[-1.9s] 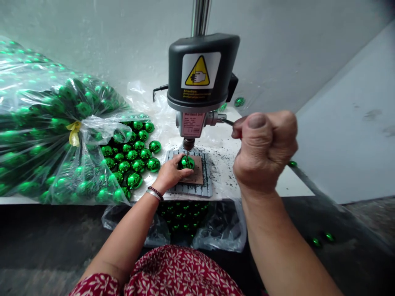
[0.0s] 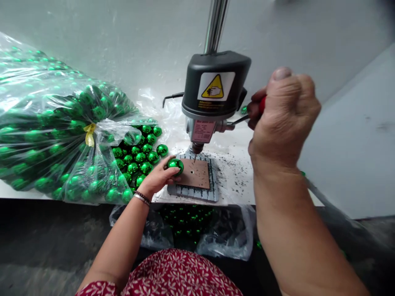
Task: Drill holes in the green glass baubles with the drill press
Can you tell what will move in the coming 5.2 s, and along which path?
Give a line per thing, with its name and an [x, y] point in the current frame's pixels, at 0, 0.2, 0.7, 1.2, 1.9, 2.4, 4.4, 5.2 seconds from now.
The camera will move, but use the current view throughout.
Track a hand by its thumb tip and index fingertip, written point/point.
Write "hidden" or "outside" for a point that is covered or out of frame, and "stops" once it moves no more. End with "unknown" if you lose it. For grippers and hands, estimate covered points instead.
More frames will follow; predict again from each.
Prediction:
shiny green bauble: [175, 167] [181, 167] [191, 165] [197, 169] [195, 167] [195, 167] [194, 159] [194, 159]
drill press lever with red knob: [256, 111] [256, 111] [256, 114] [256, 117] [253, 126] [246, 136] [255, 89] [255, 89]
left hand: [178, 167]/[175, 157] [178, 162]/[178, 155] [192, 171]/[187, 156] [197, 173]/[194, 160] [199, 174]/[196, 163] [199, 174]/[196, 164] [128, 203]/[130, 194] [133, 184]/[127, 170]
right hand: [288, 68]/[263, 103] [288, 69]/[267, 102] [289, 71]/[269, 106] [283, 76]/[272, 109] [277, 101]/[261, 124] [258, 131]/[245, 137] unknown

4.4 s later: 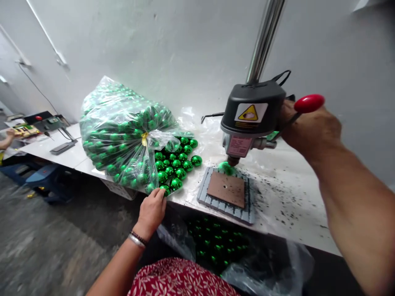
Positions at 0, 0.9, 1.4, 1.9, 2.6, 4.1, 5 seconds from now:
shiny green bauble: [226, 169] [226, 169] [226, 169] [226, 169] [226, 169] [226, 169] [228, 179]
left hand: [164, 198]/[165, 191] [170, 183]/[166, 170] [188, 187]/[187, 170] [192, 185]/[191, 176] [189, 191]/[190, 185] [187, 193]/[189, 188] [186, 193]/[188, 189]

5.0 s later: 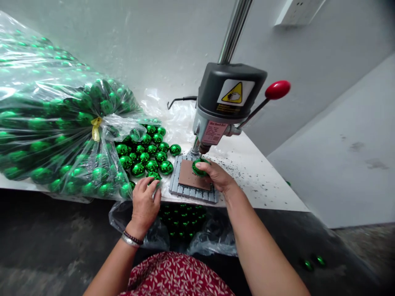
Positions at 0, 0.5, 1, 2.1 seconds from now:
shiny green bauble: [200, 167] [199, 169] [196, 170] [199, 223]
left hand: [158, 187]/[159, 182] [158, 188]/[160, 182] [160, 188]/[162, 182] [179, 207]/[184, 199]
right hand: [196, 163]/[195, 166] [194, 162]/[195, 169] [189, 168]/[193, 171] [193, 235]/[192, 210]

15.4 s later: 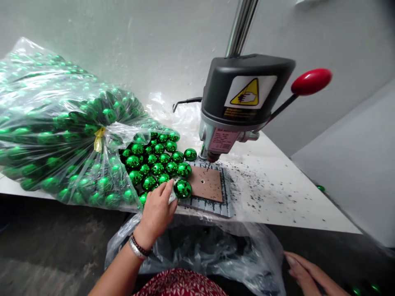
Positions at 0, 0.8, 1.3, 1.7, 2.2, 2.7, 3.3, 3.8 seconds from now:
shiny green bauble: [183, 189] [195, 199] [197, 210] [206, 212] [284, 125] hidden hidden hidden
shiny green bauble: [184, 170] [184, 170] [184, 170] [184, 170] [185, 174] [191, 174] [205, 183] [202, 177]
left hand: [174, 199]/[175, 181] [195, 208]/[190, 187] [200, 227]/[194, 198] [202, 226]/[203, 202] [188, 183]/[184, 168] [195, 184]/[189, 169] [197, 197]/[200, 174] [204, 186]/[201, 175]

